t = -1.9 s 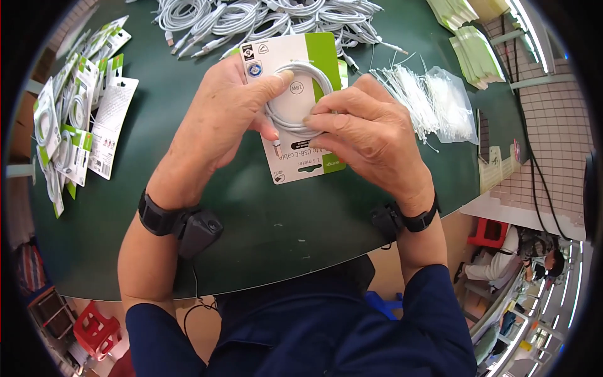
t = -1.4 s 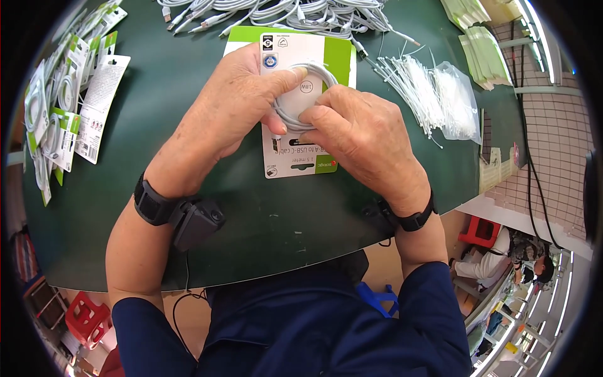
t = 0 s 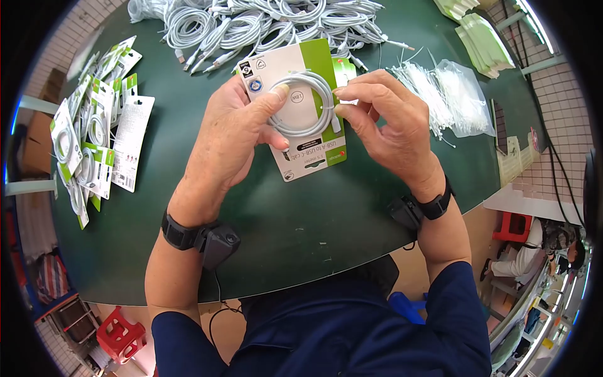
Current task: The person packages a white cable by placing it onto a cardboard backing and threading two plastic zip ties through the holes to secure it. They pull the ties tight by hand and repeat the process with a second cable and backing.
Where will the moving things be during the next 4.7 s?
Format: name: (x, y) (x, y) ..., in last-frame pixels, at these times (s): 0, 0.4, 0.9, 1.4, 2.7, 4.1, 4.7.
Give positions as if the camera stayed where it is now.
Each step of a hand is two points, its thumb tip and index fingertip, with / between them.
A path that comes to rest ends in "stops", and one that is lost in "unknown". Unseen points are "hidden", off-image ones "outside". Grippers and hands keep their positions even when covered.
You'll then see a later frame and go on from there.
green and white cardboard backing: (296, 109) (314, 110) (323, 117) (323, 125) (328, 133) (376, 64) (287, 58)
coiled white cable: (301, 104) (321, 113) (329, 122) (325, 131) (334, 135) (392, 89) hidden
white plastic zip tie: (337, 91) (361, 73) (334, 99) (337, 104) (332, 107) (370, 28) hidden
left hand: (285, 86)/(292, 78) (311, 95)/(312, 77) (324, 110)/(321, 94) (318, 127)/(315, 102) (321, 132)/(331, 115) (365, 63)/(359, 61) (293, 84)/(275, 54)
right hand: (343, 106)/(344, 92) (365, 88)/(368, 77) (346, 101)/(353, 92) (344, 105)/(358, 102) (412, 104)/(420, 92) (431, 83)/(431, 82) (417, 73)/(418, 67)

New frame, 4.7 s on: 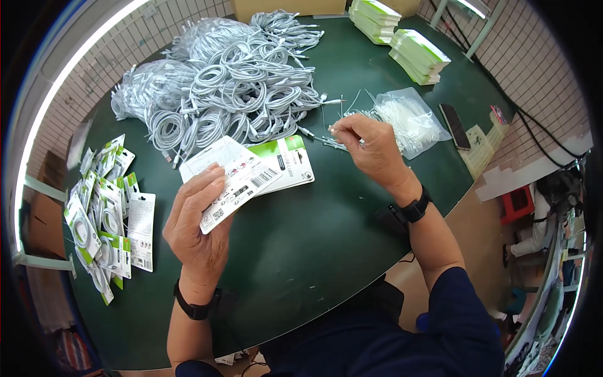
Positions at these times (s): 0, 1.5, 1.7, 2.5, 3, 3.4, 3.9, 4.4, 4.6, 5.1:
green and white cardboard backing: (229, 181) (225, 197) (222, 195) (277, 249) (246, 228) (252, 238) (242, 230) (235, 217) (235, 214) (244, 209)
coiled white cable: hidden hidden hidden hidden (247, 231) (255, 239) (245, 233) (240, 217) (241, 213) (249, 209)
white plastic zip tie: hidden (203, 168) (201, 164) (228, 221) hidden hidden hidden hidden hidden hidden
white plastic zip tie: (347, 136) (288, 224) (282, 219) (289, 206) (249, 215) (247, 231) (256, 224) (244, 227) (243, 227) (260, 239)
left hand: (237, 196)/(222, 180) (245, 215)/(226, 216) (243, 212)/(224, 212) (272, 245)/(267, 244) (211, 201)/(225, 197) (221, 208)/(235, 200) (239, 224)/(238, 201) (220, 212)/(219, 188) (220, 208)/(220, 187) (229, 204)/(227, 182)
right hand: (339, 135)/(336, 131) (268, 217)/(268, 213) (263, 212)/(261, 207) (283, 241)/(283, 231) (267, 212)/(255, 214) (264, 227)/(245, 232) (256, 215)/(251, 220) (253, 243)/(255, 247) (252, 247)/(256, 249) (257, 228)/(258, 229)

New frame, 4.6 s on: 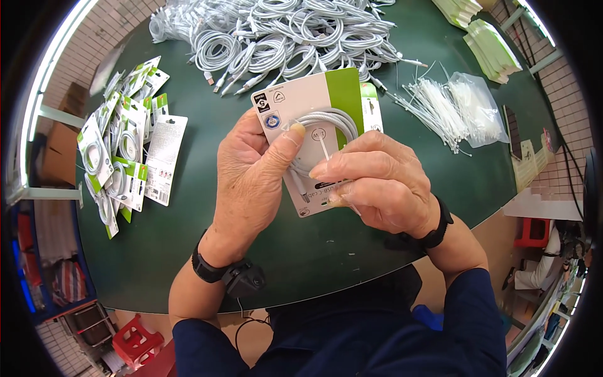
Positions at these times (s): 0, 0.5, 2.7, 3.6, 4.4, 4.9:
green and white cardboard backing: (314, 140) (324, 137) (329, 169) (326, 170) (363, 165) (370, 162)
coiled white cable: (321, 141) (330, 139) (330, 167) (330, 171) (367, 173) (374, 172)
white plastic zip tie: (328, 158) (343, 179) (332, 144) (334, 145) (366, 159) (371, 157)
left hand: (298, 127)/(298, 103) (309, 125)/(306, 101) (319, 149)/(318, 122) (326, 152)/(322, 127) (356, 157)/(351, 124) (361, 156)/(354, 121)
right hand: (329, 187)/(345, 190) (336, 165)/(348, 164) (344, 159)/(341, 160) (343, 143)/(343, 137) (367, 127)/(352, 129) (366, 117)/(367, 126)

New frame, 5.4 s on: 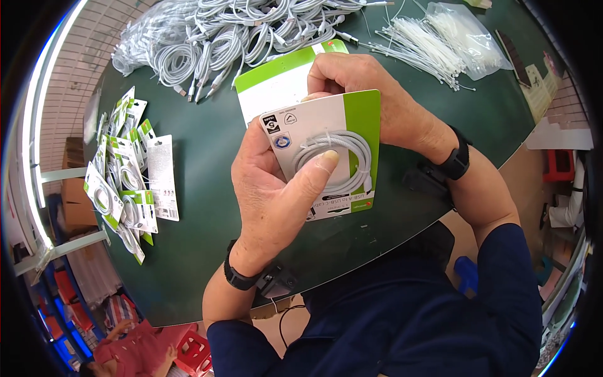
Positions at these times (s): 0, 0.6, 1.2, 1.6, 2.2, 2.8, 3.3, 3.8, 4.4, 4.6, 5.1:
green and white cardboard backing: (327, 154) (292, 156) (287, 159) (281, 142) (313, 104) (303, 112) (352, 140) (292, 220) (309, 282) (308, 278) (336, 210)
coiled white cable: (333, 163) (293, 152) (288, 155) (285, 140) (305, 105) (303, 108) (352, 129) (281, 211) (298, 278) (300, 274) (330, 202)
white plastic zip tie: (329, 141) (276, 128) (270, 120) (266, 115) (295, 74) (293, 79) hidden hidden hidden hidden hidden
left hand: (327, 151)/(303, 112) (268, 132)/(257, 117) (268, 141)/(255, 126) (258, 116)/(236, 93) (334, 136)/(324, 121) (315, 144)/(312, 132) (342, 195)/(342, 184) (292, 269)/(285, 269) (305, 328)/(301, 332) (303, 326)/(299, 332) (331, 260)/(327, 264)
right hand: (308, 106)/(326, 96) (306, 116)/(303, 97) (293, 137)/(288, 124) (285, 124)/(278, 97) (313, 85)/(308, 75) (309, 93)/(309, 71) (364, 127)/(356, 99) (285, 226)/(267, 195) (305, 298)/(288, 275) (308, 288)/(292, 262) (334, 209)/(332, 172)

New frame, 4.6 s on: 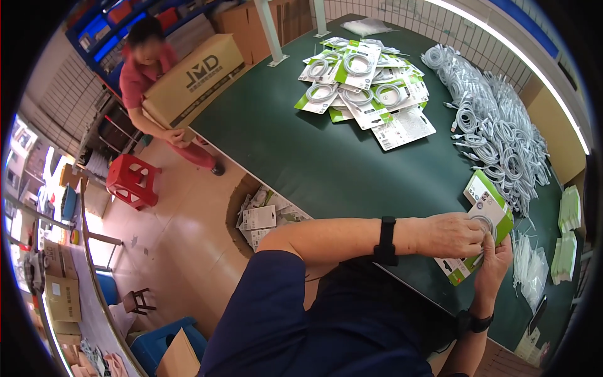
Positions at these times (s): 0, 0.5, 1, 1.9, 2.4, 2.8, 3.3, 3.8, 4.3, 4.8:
green and white cardboard backing: (475, 238) (487, 235) (478, 214) (505, 191) (505, 193) (485, 199) (485, 205) (410, 65) (390, 63) (390, 63)
coiled white cable: (480, 231) (488, 231) (479, 209) (505, 191) (505, 188) (487, 196) (485, 201) (400, 55) (387, 63) (387, 63)
white plastic zip tie: hidden hidden (525, 209) (558, 206) (552, 188) (526, 175) hidden hidden hidden hidden
left hand: (466, 249)/(469, 247) (494, 237)/(499, 234) (516, 212)/(517, 181) (549, 207)/(554, 199) (548, 187)/(547, 174) (521, 177)/(518, 175) (511, 171)/(510, 167) (447, 58)/(444, 58) (483, 110)/(481, 106) (493, 135)/(487, 129)
right hand: (489, 234)/(490, 222) (510, 223)/(514, 216) (522, 225)/(526, 213) (556, 215)/(563, 218) (554, 201)/(557, 197) (528, 188)/(523, 184) (522, 183)/(517, 177) (524, 195)/(522, 194) stops

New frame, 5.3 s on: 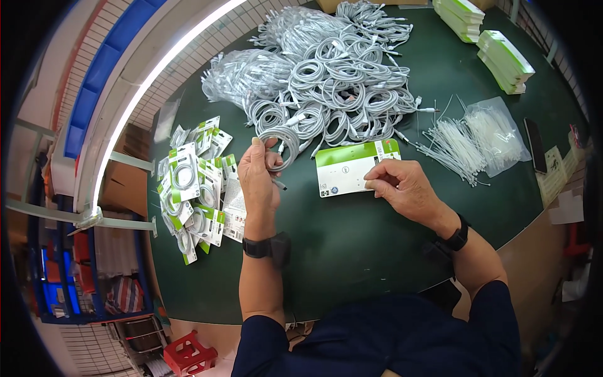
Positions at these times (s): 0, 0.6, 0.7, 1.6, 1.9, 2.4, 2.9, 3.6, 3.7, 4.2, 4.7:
coiled white cable: (278, 149) (365, 163) (369, 160) (333, 177) (337, 180) (347, 203) (348, 215) (345, 202) (350, 191) (360, 181) (356, 180)
left hand: (254, 139)/(275, 142) (357, 181)/(371, 170) (361, 179)/(374, 168) (302, 167)/(320, 155) (304, 169)/(323, 160) (336, 185)/(348, 182) (345, 212)/(344, 199) (347, 200)/(341, 180) (352, 196)/(342, 167) (391, 215)/(387, 174) (372, 207)/(375, 200)
right hand: (369, 185)/(367, 182) (377, 164)/(362, 161) (385, 156)/(368, 154) (372, 162)/(350, 155) (371, 165)/(347, 168) (360, 182)/(348, 204) (350, 221)/(356, 229) (353, 209)/(358, 219) (360, 198)/(363, 211) (373, 182)/(374, 200) (370, 178)/(365, 162)

